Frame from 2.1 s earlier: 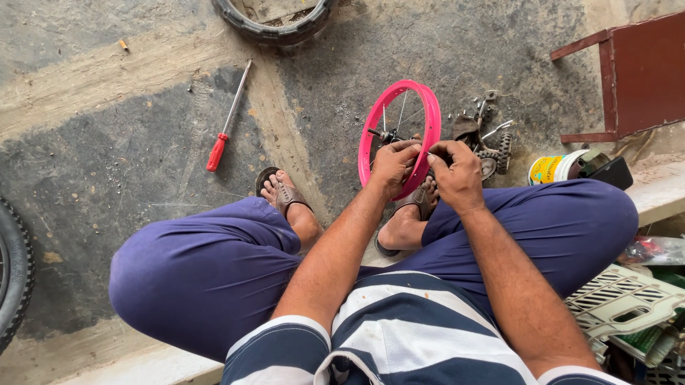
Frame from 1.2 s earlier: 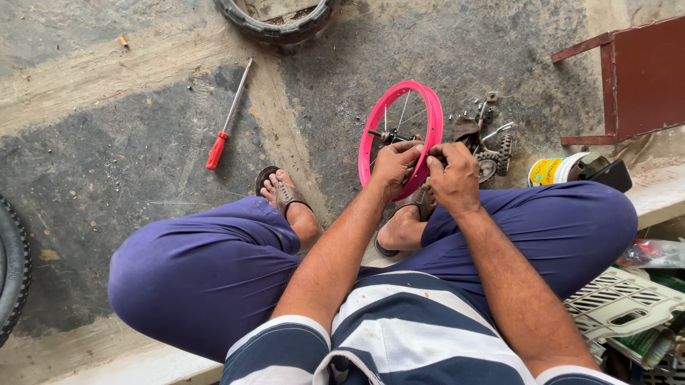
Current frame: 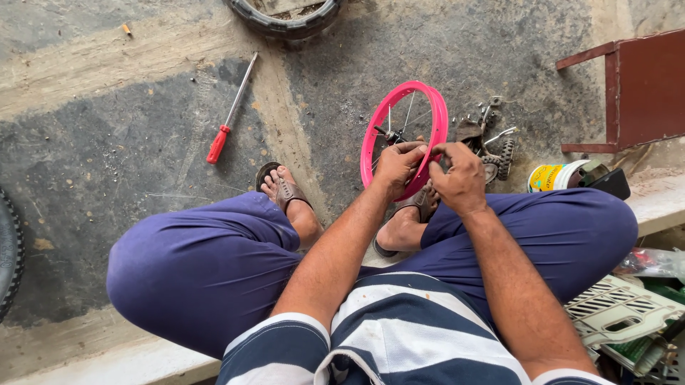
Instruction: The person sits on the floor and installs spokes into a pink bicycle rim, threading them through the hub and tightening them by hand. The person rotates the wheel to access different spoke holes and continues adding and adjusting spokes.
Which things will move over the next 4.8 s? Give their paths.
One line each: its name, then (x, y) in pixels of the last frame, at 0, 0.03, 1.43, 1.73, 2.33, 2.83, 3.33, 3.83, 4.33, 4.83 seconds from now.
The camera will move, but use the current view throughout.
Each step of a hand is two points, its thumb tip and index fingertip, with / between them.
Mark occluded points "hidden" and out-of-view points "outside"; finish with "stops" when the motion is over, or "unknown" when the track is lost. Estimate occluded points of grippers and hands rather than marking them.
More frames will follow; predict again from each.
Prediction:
left hand: (424, 147)/(426, 144) (424, 147)/(426, 145) (427, 150)/(435, 143) (422, 157)/(433, 146) (423, 160)/(433, 149) (430, 150)/(437, 157) (425, 158)/(432, 154) (393, 150)/(387, 152) (406, 169)/(401, 165) (426, 168)/(427, 176)
right hand: (433, 159)/(438, 150) (434, 159)/(438, 150) (431, 166)/(436, 155) (431, 167)/(434, 156) (432, 165)/(437, 157) (432, 150)/(448, 139) (435, 146)/(446, 138) (436, 140)/(443, 133) (447, 143)/(450, 137) (450, 136)/(450, 134)

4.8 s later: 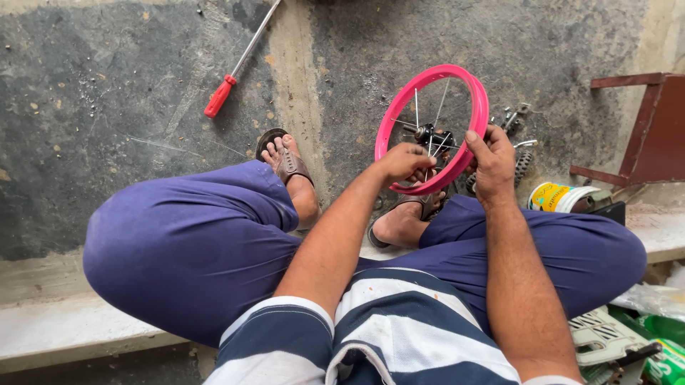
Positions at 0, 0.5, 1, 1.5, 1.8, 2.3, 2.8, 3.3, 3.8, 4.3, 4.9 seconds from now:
pink bicycle wheel with hub and spokes: (431, 130) (432, 128) (429, 122) (424, 118) (430, 120) stops
left hand: (435, 158)/(433, 167) (442, 166)/(442, 168) (443, 146)/(447, 142) (438, 137)/(445, 134) (440, 138)/(447, 135) (441, 140)/(441, 140) (445, 139)/(446, 142) (449, 135)/(447, 137) (450, 137)/(447, 137) (445, 136)/(450, 132) (447, 129)/(448, 132)
right hand: (472, 132)/(471, 129) (477, 125)/(475, 126) (498, 144)/(495, 135) (454, 159)/(454, 152) (455, 156)/(458, 149) (453, 159)/(455, 152) (450, 158)/(457, 149) (451, 157)/(457, 144) (452, 158)/(458, 148) (452, 153)/(459, 143) (449, 158)/(462, 140)

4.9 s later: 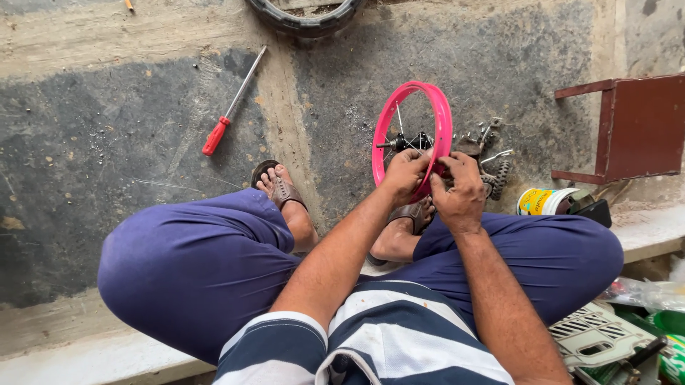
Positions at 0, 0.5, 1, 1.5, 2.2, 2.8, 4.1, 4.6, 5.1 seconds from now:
pink bicycle wheel with hub and spokes: (412, 142) (409, 140) (409, 144) (408, 143) (401, 142) (382, 126) (379, 124) (364, 119) (354, 143)
left hand: (429, 150)/(432, 153) (419, 153)/(426, 150) (423, 150)/(427, 158) (421, 158)/(425, 156) (402, 143)/(411, 156) (385, 145)/(360, 134) (380, 118)/(358, 108) (360, 83)/(348, 58) (355, 174)/(355, 137)
right hand: (433, 175)/(443, 158) (428, 178)/(437, 158) (428, 184)/(441, 177) (426, 184)/(438, 178) (437, 164)/(445, 158) (376, 159)/(376, 146) (388, 157)/(381, 129) (360, 153)/(355, 154) (356, 165)/(351, 161)

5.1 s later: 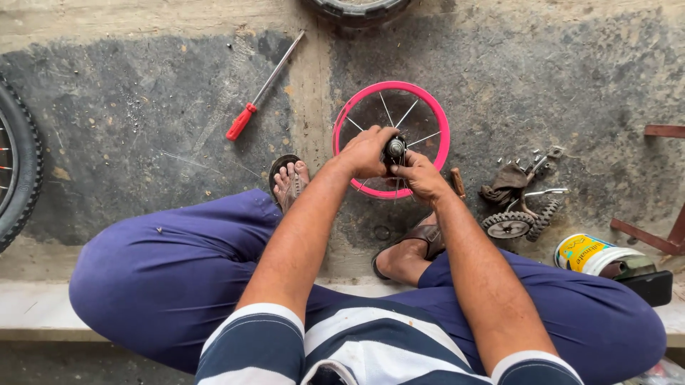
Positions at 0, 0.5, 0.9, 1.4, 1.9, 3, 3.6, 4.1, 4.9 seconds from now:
left hand: (387, 173)/(395, 132) (381, 144)/(392, 135) (373, 129)/(383, 114) (389, 149)/(382, 139) (393, 157)/(390, 154) (405, 166)/(408, 160) (402, 162)/(396, 156) (408, 159)/(402, 159) (409, 161)/(408, 156)
right hand: (390, 165)/(385, 159) (406, 167)/(408, 167) (389, 167)/(384, 168) (392, 158)/(385, 161) (389, 166)/(390, 172) (431, 163)/(433, 162) (404, 154)/(404, 137) (412, 167)/(411, 160) (437, 167)/(446, 160)

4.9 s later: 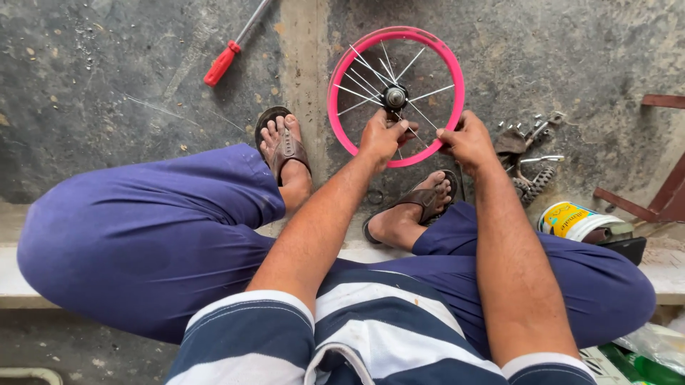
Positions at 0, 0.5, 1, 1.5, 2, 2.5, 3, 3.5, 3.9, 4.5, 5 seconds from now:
pink bicycle wheel with hub and spokes: (395, 97) (394, 97) (386, 99) (380, 106) (385, 86) (390, 80) (399, 81) (400, 81) (404, 81) (407, 82) (412, 84)
left hand: (407, 120)/(405, 114) (405, 124)/(406, 123) (406, 146)/(404, 143) (401, 150)/(399, 147) (406, 122)/(403, 120) (405, 105)/(407, 103) (408, 105)/(413, 105) (412, 106)/(416, 106) (421, 108)/(425, 111) (430, 110)/(434, 111) (441, 116)/(443, 116)
right hand: (435, 128)/(445, 120) (435, 128)/(441, 120) (426, 124)/(431, 120) (490, 123)/(496, 118) (463, 113)/(460, 102) (435, 119)/(445, 108) (437, 122)/(446, 110) (437, 124)/(441, 110) (441, 126)/(447, 110) (449, 127)/(455, 112) (459, 130)/(465, 115)

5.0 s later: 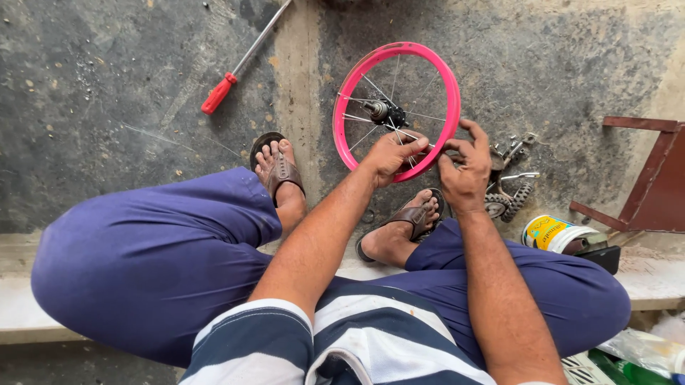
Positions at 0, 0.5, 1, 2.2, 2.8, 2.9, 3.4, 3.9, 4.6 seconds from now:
pink bicycle wheel with hub and spokes: (396, 112) (395, 114) (395, 115) (397, 123) (401, 115) (404, 112) (403, 101) (408, 102) (409, 100)
left hand: (423, 140)/(425, 140) (422, 141)/(423, 142) (423, 142)/(425, 143) (413, 159)/(409, 158) (422, 148)/(416, 146) (423, 139)/(418, 139) (418, 120)/(416, 124) (421, 120)/(420, 123) (428, 120)/(425, 123)
right hand: (440, 153)/(445, 139) (439, 153)/(444, 143) (439, 154)/(444, 144) (506, 133)/(513, 127) (505, 135)/(512, 136) (503, 120)/(508, 119) (438, 142)/(449, 137) (439, 141)/(448, 134) (441, 143)/(449, 130)

